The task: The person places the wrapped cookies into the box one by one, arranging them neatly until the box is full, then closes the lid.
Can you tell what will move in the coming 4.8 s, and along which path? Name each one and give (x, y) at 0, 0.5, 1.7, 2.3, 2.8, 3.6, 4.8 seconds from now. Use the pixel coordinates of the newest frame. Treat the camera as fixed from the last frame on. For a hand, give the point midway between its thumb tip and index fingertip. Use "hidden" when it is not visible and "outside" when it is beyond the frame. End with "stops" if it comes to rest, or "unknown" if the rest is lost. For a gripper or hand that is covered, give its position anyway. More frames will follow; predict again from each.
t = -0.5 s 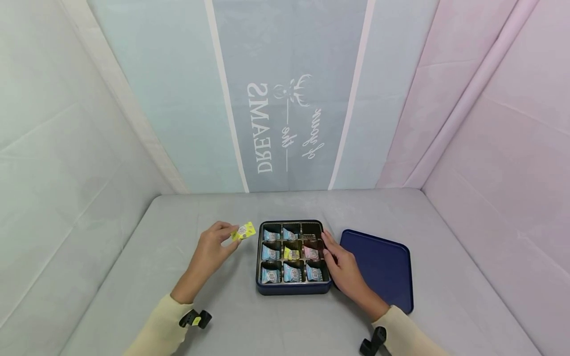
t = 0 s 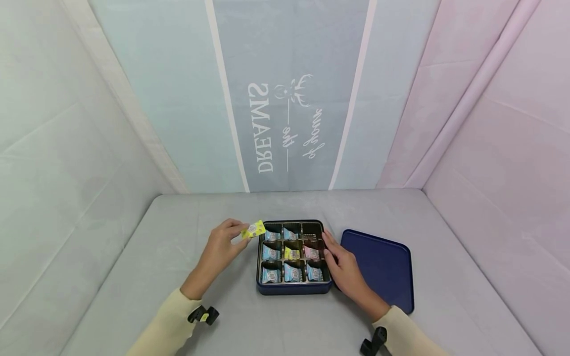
yellow wrapped cookie: (253, 230) (265, 228) (283, 226) (291, 226) (297, 225) (305, 226) (307, 230)
left hand: (252, 235) (264, 233) (283, 229) (291, 230) (298, 228) (307, 227) (311, 231)

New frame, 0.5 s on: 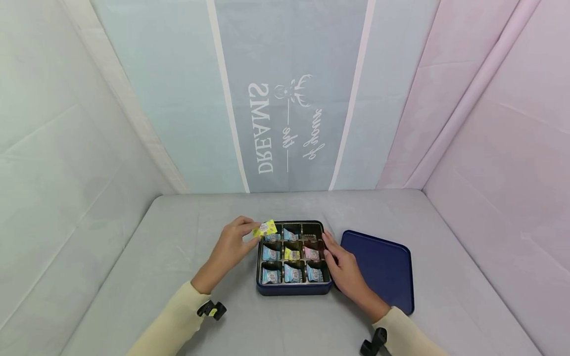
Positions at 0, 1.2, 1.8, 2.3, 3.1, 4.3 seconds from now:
yellow wrapped cookie: (265, 228) (283, 226) (291, 226) (297, 225) (305, 226) (307, 230)
left hand: (264, 233) (283, 229) (291, 230) (298, 229) (307, 228) (311, 232)

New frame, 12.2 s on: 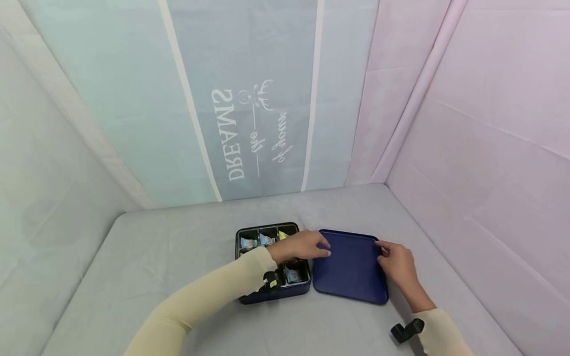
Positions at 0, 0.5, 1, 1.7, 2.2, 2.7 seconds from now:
dark blue square tin lid: (350, 265) (353, 254) (352, 243) (340, 243) (321, 244) (305, 244)
left hand: (335, 254) (335, 245) (320, 220) (305, 224) (286, 226) (270, 226)
right hand: (386, 253) (391, 237) (393, 223) (378, 220) (356, 220) (341, 219)

